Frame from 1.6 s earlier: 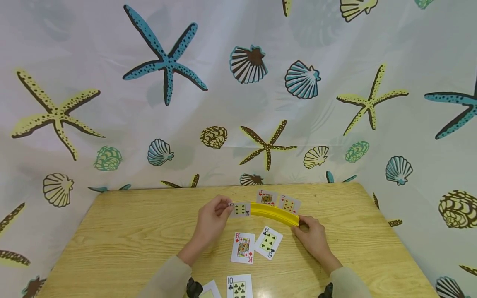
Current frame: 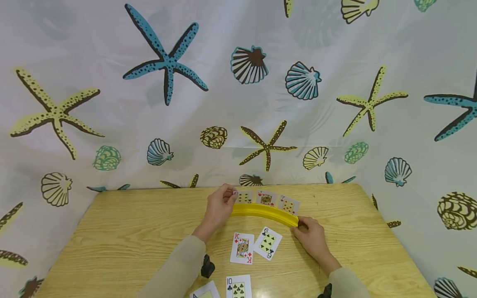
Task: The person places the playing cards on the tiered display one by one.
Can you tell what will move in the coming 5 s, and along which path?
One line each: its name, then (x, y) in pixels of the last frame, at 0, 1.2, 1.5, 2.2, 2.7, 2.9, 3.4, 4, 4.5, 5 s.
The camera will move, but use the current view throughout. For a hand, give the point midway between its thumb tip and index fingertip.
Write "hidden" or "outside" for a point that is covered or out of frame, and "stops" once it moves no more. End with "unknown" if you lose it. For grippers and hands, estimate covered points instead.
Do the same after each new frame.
left hand: (226, 189) (222, 190) (221, 202) (227, 229) (227, 235) (226, 236) (226, 236) (225, 236) (225, 236) (223, 232)

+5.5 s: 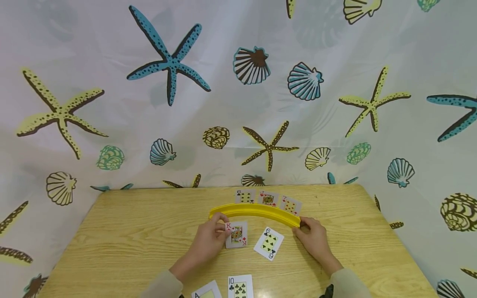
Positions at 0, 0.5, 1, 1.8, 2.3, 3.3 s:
king of diamonds card: (236, 234) (228, 215) (225, 204) (223, 199) stops
left hand: (219, 219) (212, 205) (210, 195) stops

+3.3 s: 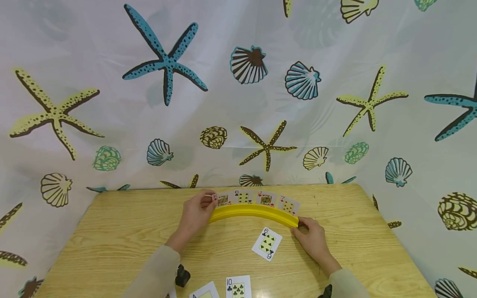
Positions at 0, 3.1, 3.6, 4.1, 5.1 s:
jack of clubs card: (172, 294) hidden hidden hidden (207, 250)

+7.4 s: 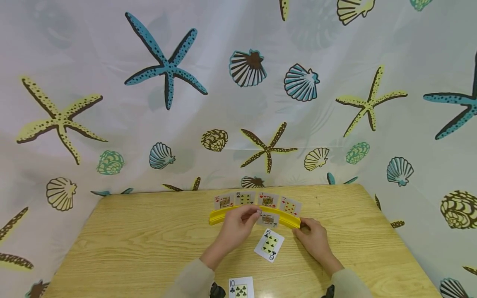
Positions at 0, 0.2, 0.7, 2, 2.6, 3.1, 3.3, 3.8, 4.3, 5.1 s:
jack of clubs card: (268, 219) (272, 217) (282, 219) (288, 214) stops
left hand: (247, 207) (251, 206) (260, 206) (267, 202) (265, 202) (265, 203) (264, 203) (261, 209) (254, 227) (252, 232)

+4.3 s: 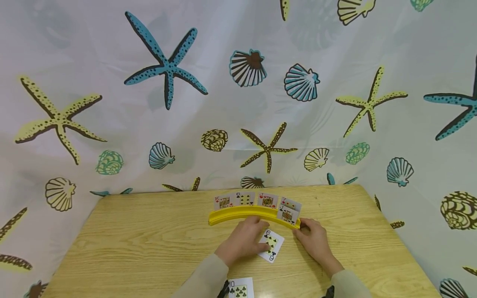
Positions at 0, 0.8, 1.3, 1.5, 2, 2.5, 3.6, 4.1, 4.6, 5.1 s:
nine of clubs card: (271, 246) (269, 249) (268, 250) (267, 250) (266, 245) (267, 238) (267, 212) stops
left hand: (254, 227) (252, 232) (251, 233) (250, 234) (246, 223) (248, 216) (248, 201) stops

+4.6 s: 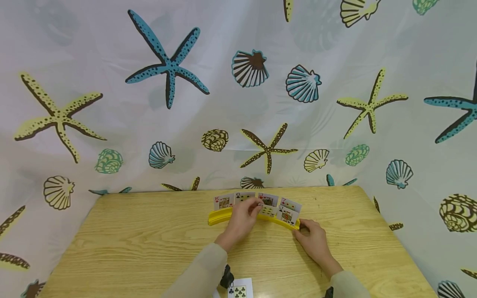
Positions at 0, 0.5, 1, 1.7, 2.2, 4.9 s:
left hand: (249, 200) (248, 201) (248, 201) (248, 198) (245, 198) (190, 273)

